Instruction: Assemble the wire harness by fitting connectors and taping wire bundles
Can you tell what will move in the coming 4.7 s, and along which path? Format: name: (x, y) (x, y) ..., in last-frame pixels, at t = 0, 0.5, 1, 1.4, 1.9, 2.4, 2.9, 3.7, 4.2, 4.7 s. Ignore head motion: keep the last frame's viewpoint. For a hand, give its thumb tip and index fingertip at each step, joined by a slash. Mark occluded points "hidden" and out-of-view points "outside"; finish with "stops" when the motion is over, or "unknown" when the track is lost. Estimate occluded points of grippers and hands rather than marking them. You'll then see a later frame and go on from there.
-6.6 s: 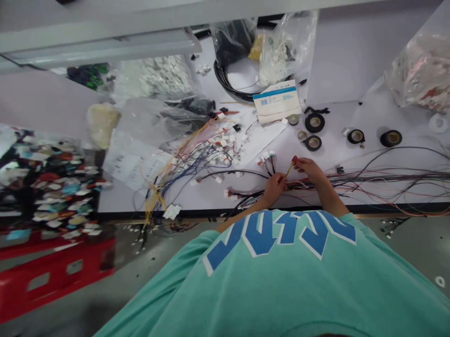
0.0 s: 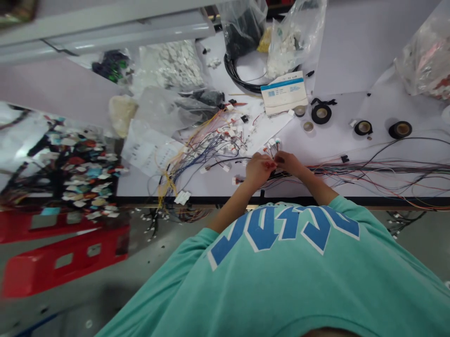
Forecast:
black tape roll: (278, 161) (273, 179) (277, 179) (279, 175) (282, 165) (280, 180) (280, 182) (277, 165) (286, 184) (291, 178)
left hand: (273, 168)/(275, 168) (273, 166)/(274, 166) (276, 169)/(276, 172) (277, 168)/(277, 169) (279, 173)/(283, 171) (274, 168)/(276, 165) (278, 171)/(279, 176) (283, 178)/(286, 179) (280, 171)/(282, 175) (281, 173)/(283, 178)
right hand: (275, 165)/(272, 163) (278, 170)/(274, 170) (281, 170)/(277, 167) (282, 188)/(273, 188) (281, 167)/(275, 165) (287, 177)/(277, 172) (285, 180)/(276, 175) (284, 171)/(277, 170) (291, 177)/(286, 176) (285, 189)/(284, 183)

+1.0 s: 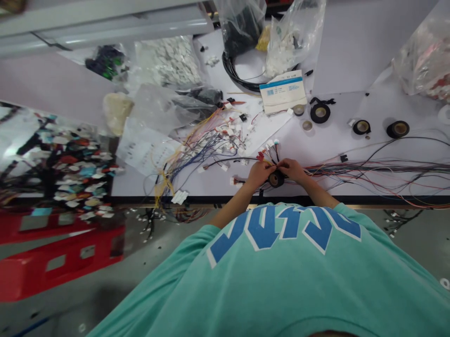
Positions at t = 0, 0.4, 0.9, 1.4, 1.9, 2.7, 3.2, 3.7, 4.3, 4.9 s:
black tape roll: (276, 178) (278, 174) (281, 164) (279, 180) (279, 182) (276, 164) (286, 183) (290, 177) (283, 158) (280, 180)
left hand: (276, 168)/(275, 172) (277, 167)/(276, 169) (278, 173)/(282, 170) (273, 167)/(275, 164) (277, 170)/(278, 175) (283, 178)/(285, 178) (279, 170)/(281, 174) (281, 172)/(282, 177) (283, 174)/(284, 174) (280, 169)/(279, 171)
right hand: (281, 169)/(276, 167) (281, 187)/(273, 187) (280, 166)/(274, 164) (286, 176)/(276, 171) (284, 179)/(275, 174) (283, 170)/(276, 169) (290, 176)/(285, 175) (285, 189)/(283, 182) (285, 168)/(280, 166) (295, 168)/(290, 164)

